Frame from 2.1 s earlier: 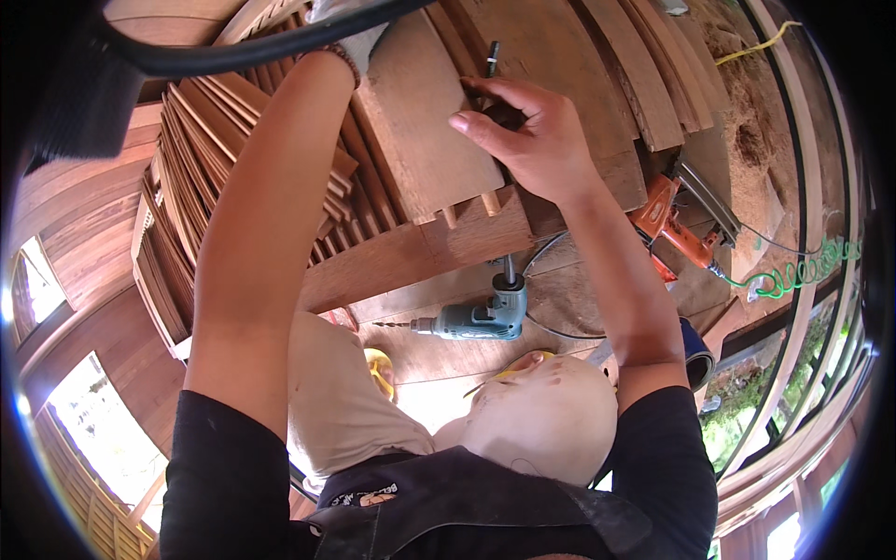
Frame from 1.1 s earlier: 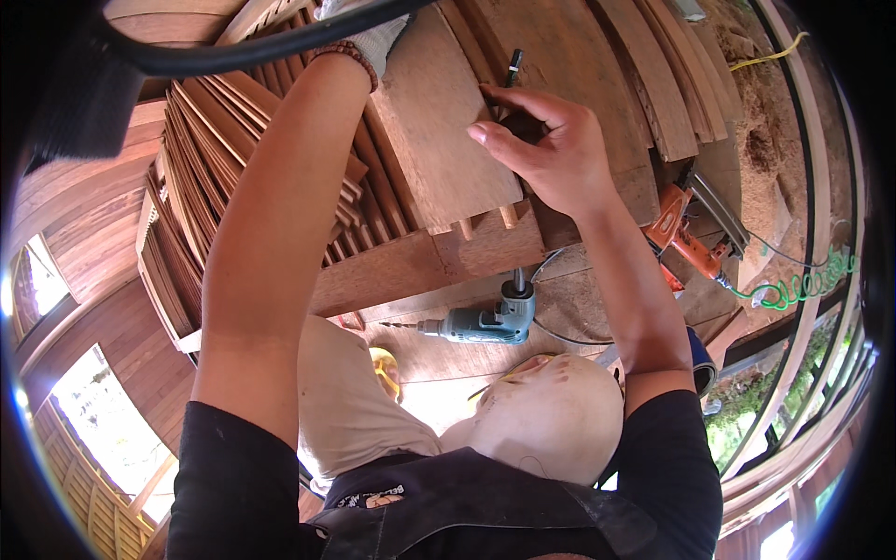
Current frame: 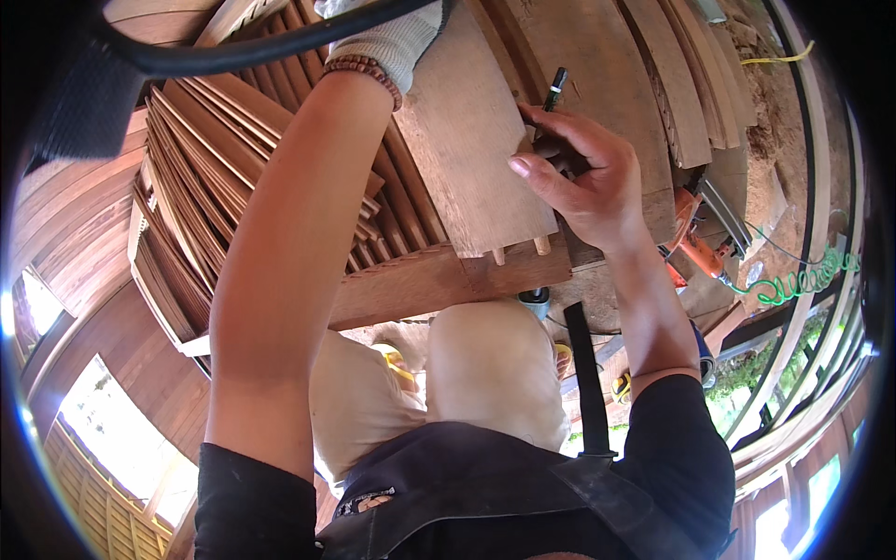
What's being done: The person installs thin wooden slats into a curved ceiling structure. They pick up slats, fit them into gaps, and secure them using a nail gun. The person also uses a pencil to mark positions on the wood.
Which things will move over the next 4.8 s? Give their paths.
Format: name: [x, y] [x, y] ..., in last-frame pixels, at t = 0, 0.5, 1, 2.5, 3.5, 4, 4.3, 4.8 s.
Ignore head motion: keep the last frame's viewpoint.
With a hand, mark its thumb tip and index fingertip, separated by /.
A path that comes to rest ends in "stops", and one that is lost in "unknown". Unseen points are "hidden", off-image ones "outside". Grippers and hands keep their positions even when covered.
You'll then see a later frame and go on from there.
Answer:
wide wooden board with dowels: [462, 126] [460, 119] [462, 118] [447, 111] [495, 106] [498, 106] [504, 105] [489, 92]
dark pencil: [554, 94] [597, 95] [609, 263] [566, 243] [543, 247] [502, 260] [502, 256] [635, 82]
right hand: [510, 169]/[524, 114] [561, 131]/[562, 109] [611, 289]/[617, 250] [560, 282]/[560, 260] [548, 273]/[537, 257] [512, 289]/[502, 272] [510, 284]/[494, 268] [632, 97]/[625, 60]

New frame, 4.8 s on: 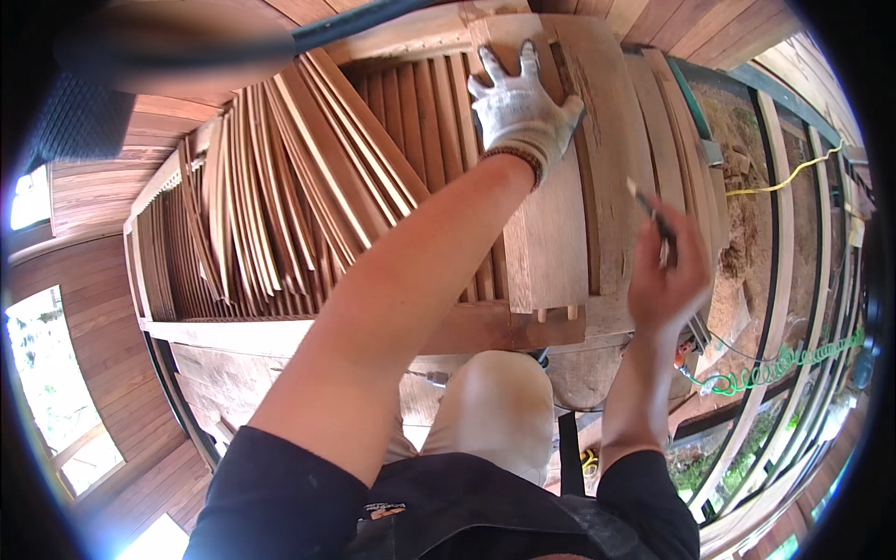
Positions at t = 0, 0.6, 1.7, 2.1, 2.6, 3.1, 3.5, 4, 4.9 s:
wide wooden board with dowels: [543, 196] [521, 183] [532, 181] [540, 184] [541, 183] [542, 182] [530, 172] [521, 175] [535, 195]
dark pencil: [652, 214] [551, 5] hidden hidden hidden [631, 153] [629, 178] stops
left hand: [573, 104]/[519, 45] [553, 105]/[490, 47] [557, 107]/[497, 45] [565, 108]/[503, 50] unknown
right hand: [649, 223]/[651, 201] [550, 5]/[544, 0] [532, 2]/[529, 5] outside outside/[485, 0] [636, 161]/[631, 147] [612, 204]/[624, 180] stops

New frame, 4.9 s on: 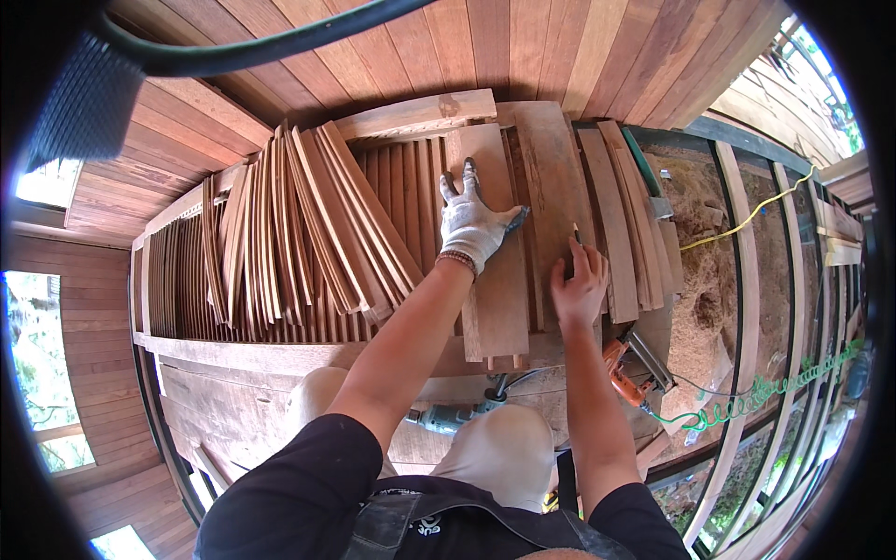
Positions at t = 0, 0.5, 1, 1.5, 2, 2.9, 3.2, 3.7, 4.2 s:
dark pencil: [577, 237] [579, 236] [578, 236] [578, 235] [581, 235] [517, 128] [491, 117] [490, 118] [480, 120]
right hand: [564, 262]/[573, 240] [565, 261]/[575, 239] [564, 262]/[574, 239] [564, 262]/[574, 239] [570, 260]/[576, 235] [516, 127]/[519, 121] [500, 118]/[502, 115] [504, 119]/[507, 121] [485, 120]/[486, 117]

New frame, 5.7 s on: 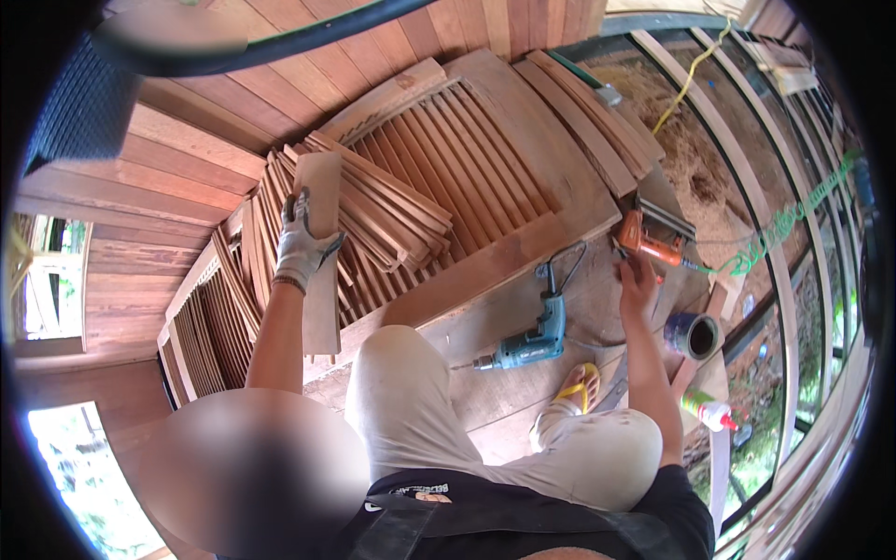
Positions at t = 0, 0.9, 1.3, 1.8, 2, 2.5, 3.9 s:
dark pencil: [619, 251] [604, 366] [604, 353] hidden hidden hidden hidden
teal electric drill: [529, 346] [529, 346] [529, 346] [527, 348] [536, 366] [597, 272] [493, 152]
left hand: [334, 236]/[300, 188] [318, 230]/[293, 203] [325, 223]/[299, 193] [336, 230]/[303, 196] [339, 233]/[307, 200] [350, 225]/[314, 192] [474, 122]/[481, 125]
right hand: [622, 263]/[622, 252] [605, 373]/[609, 365] [603, 358]/[611, 341] [552, 326]/[542, 319] [573, 349]/[563, 343] [655, 323]/[662, 269] [534, 195]/[533, 164]

